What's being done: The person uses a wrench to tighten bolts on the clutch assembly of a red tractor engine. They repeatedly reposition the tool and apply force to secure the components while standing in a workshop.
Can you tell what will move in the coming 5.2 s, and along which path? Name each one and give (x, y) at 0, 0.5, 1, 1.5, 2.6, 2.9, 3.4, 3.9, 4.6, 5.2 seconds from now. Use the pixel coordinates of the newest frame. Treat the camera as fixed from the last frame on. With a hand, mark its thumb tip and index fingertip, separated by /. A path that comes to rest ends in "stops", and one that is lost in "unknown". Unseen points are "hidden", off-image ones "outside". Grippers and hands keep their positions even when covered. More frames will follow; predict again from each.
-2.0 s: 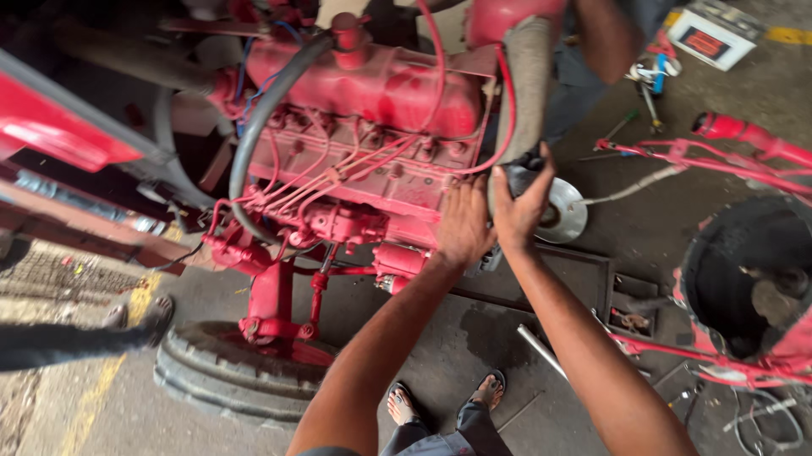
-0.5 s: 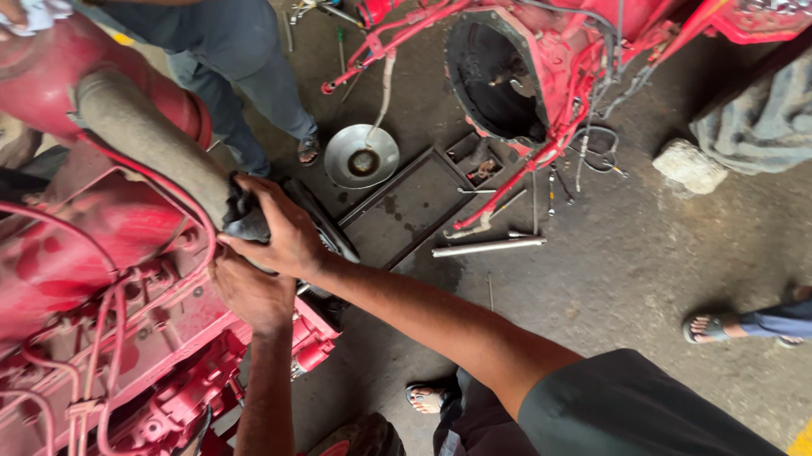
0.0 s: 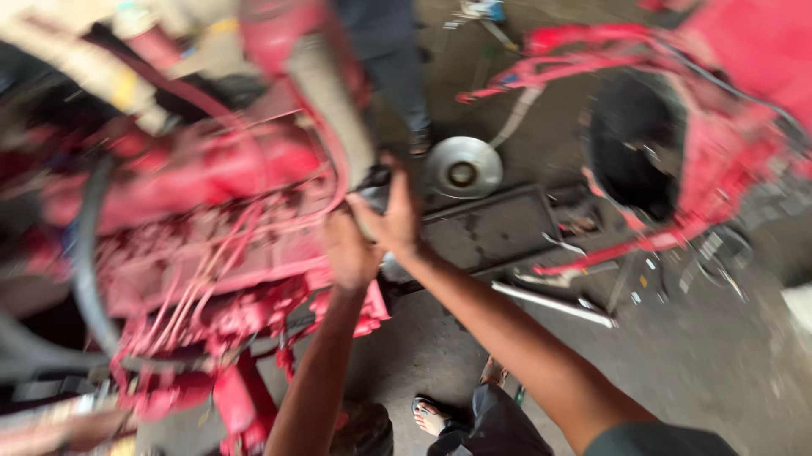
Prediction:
black rag: (374, 189) (355, 200) (316, 200) (320, 199) (324, 195) (324, 193) (326, 191) (319, 194) (330, 193) (380, 241)
left hand: (384, 229)/(352, 201) (368, 236)/(318, 205) (338, 238)/(292, 220) (341, 240)/(293, 221) (344, 234)/(299, 216) (346, 233)/(300, 216) (343, 234)/(297, 215) (340, 232)/(294, 217) (350, 243)/(299, 228) (344, 243)/(291, 218)
right hand: (349, 193)/(384, 151) (327, 207)/(354, 166) (294, 216)/(313, 166) (297, 217)/(319, 165) (303, 214)/(322, 163) (302, 211)/(321, 161) (301, 209)/(322, 159) (296, 213)/(315, 162) (314, 214)/(328, 173) (361, 246)/(364, 233)

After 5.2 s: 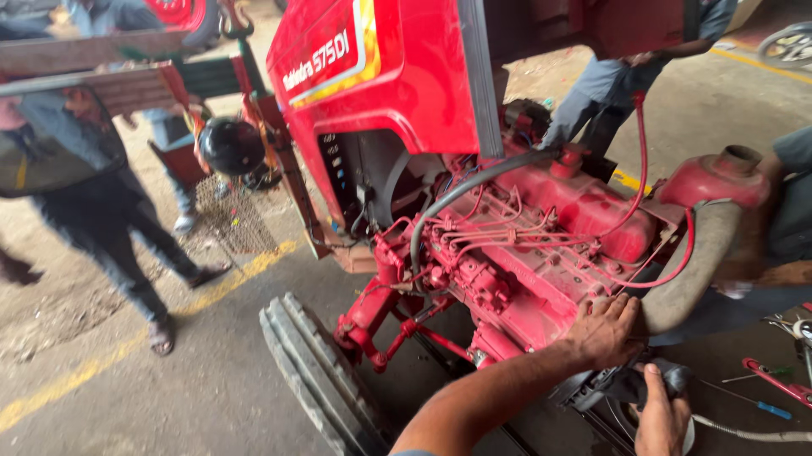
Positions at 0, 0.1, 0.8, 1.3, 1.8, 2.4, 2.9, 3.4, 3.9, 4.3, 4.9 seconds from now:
black rag: (662, 380) (654, 372) outside outside outside outside outside hidden hidden hidden outside
left hand: (638, 348)/(631, 295) (638, 347)/(630, 297) (548, 426)/(548, 435) outside outside outside outside outside outside outside outside
right hand: (651, 365)/(649, 361) (645, 363)/(643, 359) outside/(538, 443) outside outside outside outside outside outside outside outside

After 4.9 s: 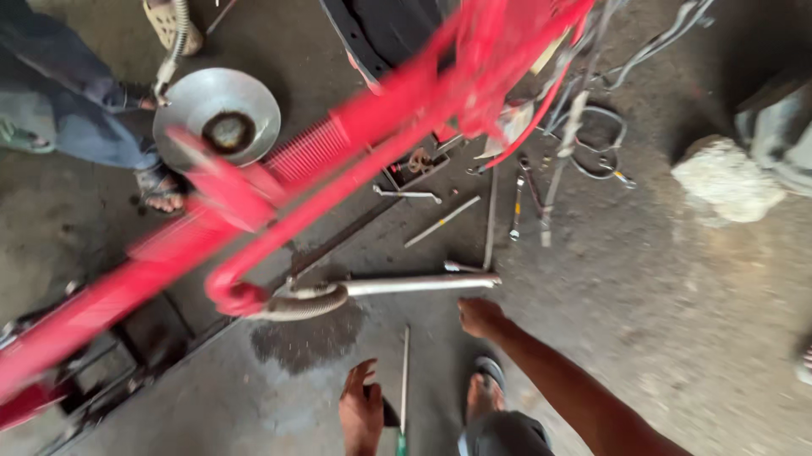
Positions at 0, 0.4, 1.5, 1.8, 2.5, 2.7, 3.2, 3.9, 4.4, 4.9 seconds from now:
black rag: (384, 408) (351, 379) (336, 371) (330, 363) (289, 372) (276, 375) (242, 382) (249, 384) (256, 378) (257, 378)
offset ring wrench with yellow band: (407, 194) (407, 194) (411, 275) (412, 304) outside outside outside (126, 454) outside outside
left hand: (370, 387)/(371, 361) (341, 363)/(342, 344) (327, 350)/(326, 333) (321, 347)/(319, 330) outside (117, 428)/(107, 431) (207, 382)/(206, 371) (217, 382)/(220, 368) (222, 373)/(224, 358) (225, 372)/(228, 358)
right hand: (462, 315)/(464, 307) (437, 238)/(436, 219) unknown

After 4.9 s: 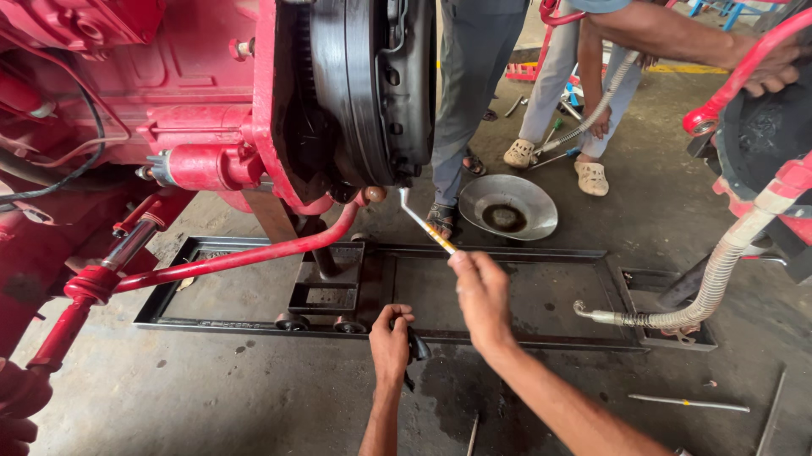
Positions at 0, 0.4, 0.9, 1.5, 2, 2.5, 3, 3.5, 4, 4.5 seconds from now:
black rag: (414, 350) (416, 350) (419, 353) (413, 355) (416, 351) (422, 363) (423, 363) (424, 361) (409, 361) (409, 339)
offset ring wrench with yellow band: (436, 237) (440, 238) (439, 236) (439, 225) (445, 218) (437, 227) (453, 228) (438, 225) (423, 237) (451, 244)
left hand: (398, 319)/(407, 311) (401, 321)/(409, 314) (406, 322)/(413, 314) (403, 325)/(409, 317) (406, 324)/(412, 320) (413, 332)/(420, 327) (415, 333)/(421, 327) (415, 330)/(422, 325) (401, 326)/(405, 321) (398, 314)/(403, 308)
right hand: (459, 258)/(449, 270) (458, 260)/(452, 270) (460, 263)/(458, 269) (466, 245)/(452, 252) (464, 240)/(451, 247) (462, 245)/(448, 251) (469, 244)/(456, 249) (465, 248)/(449, 252) (439, 258)/(432, 257) (449, 290)/(448, 266)

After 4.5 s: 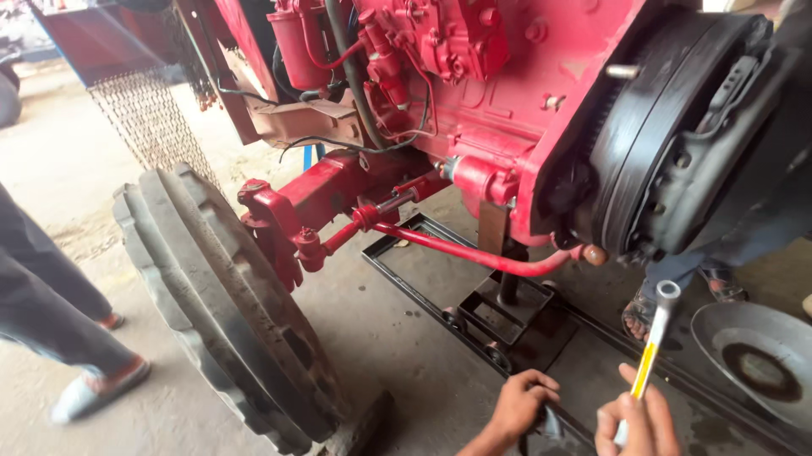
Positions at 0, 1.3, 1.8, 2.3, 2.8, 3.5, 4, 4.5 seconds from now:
black rag: (546, 422) hidden outside outside hidden hidden hidden hidden
offset ring wrench with yellow band: (644, 365) (717, 200) (733, 232) (726, 224) (726, 173) (660, 269) (659, 274) (636, 298)
left hand: (547, 391)/(555, 389) outside outside outside outside outside outside outside
right hand: (616, 409)/(628, 385) (671, 239)/(629, 231) (717, 229)/(696, 235) (691, 253)/(721, 208) (669, 207)/(748, 190) (639, 276)/(645, 281) (639, 277)/(644, 284) (600, 314)/(602, 335)

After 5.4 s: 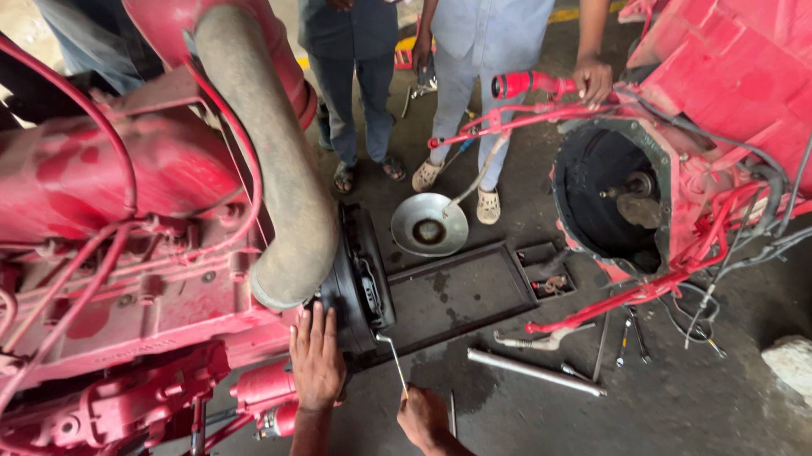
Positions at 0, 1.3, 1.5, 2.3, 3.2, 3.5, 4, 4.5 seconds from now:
black rag: hidden hidden (303, 406) (309, 382) (242, 356) (248, 365) hidden hidden
left hand: (330, 344)/(328, 309) (317, 376)/(302, 333) (277, 387)/(276, 357) (301, 352)/(290, 322) (308, 329)/(310, 316) (311, 344)/(314, 330) (294, 382)/(293, 373) (297, 378)/(292, 366)
right hand: (405, 395)/(408, 401) (406, 411)/(409, 418) (408, 412)/(408, 417) (406, 411)/(407, 415) (406, 408)/(408, 414) (406, 407)/(408, 413) stops

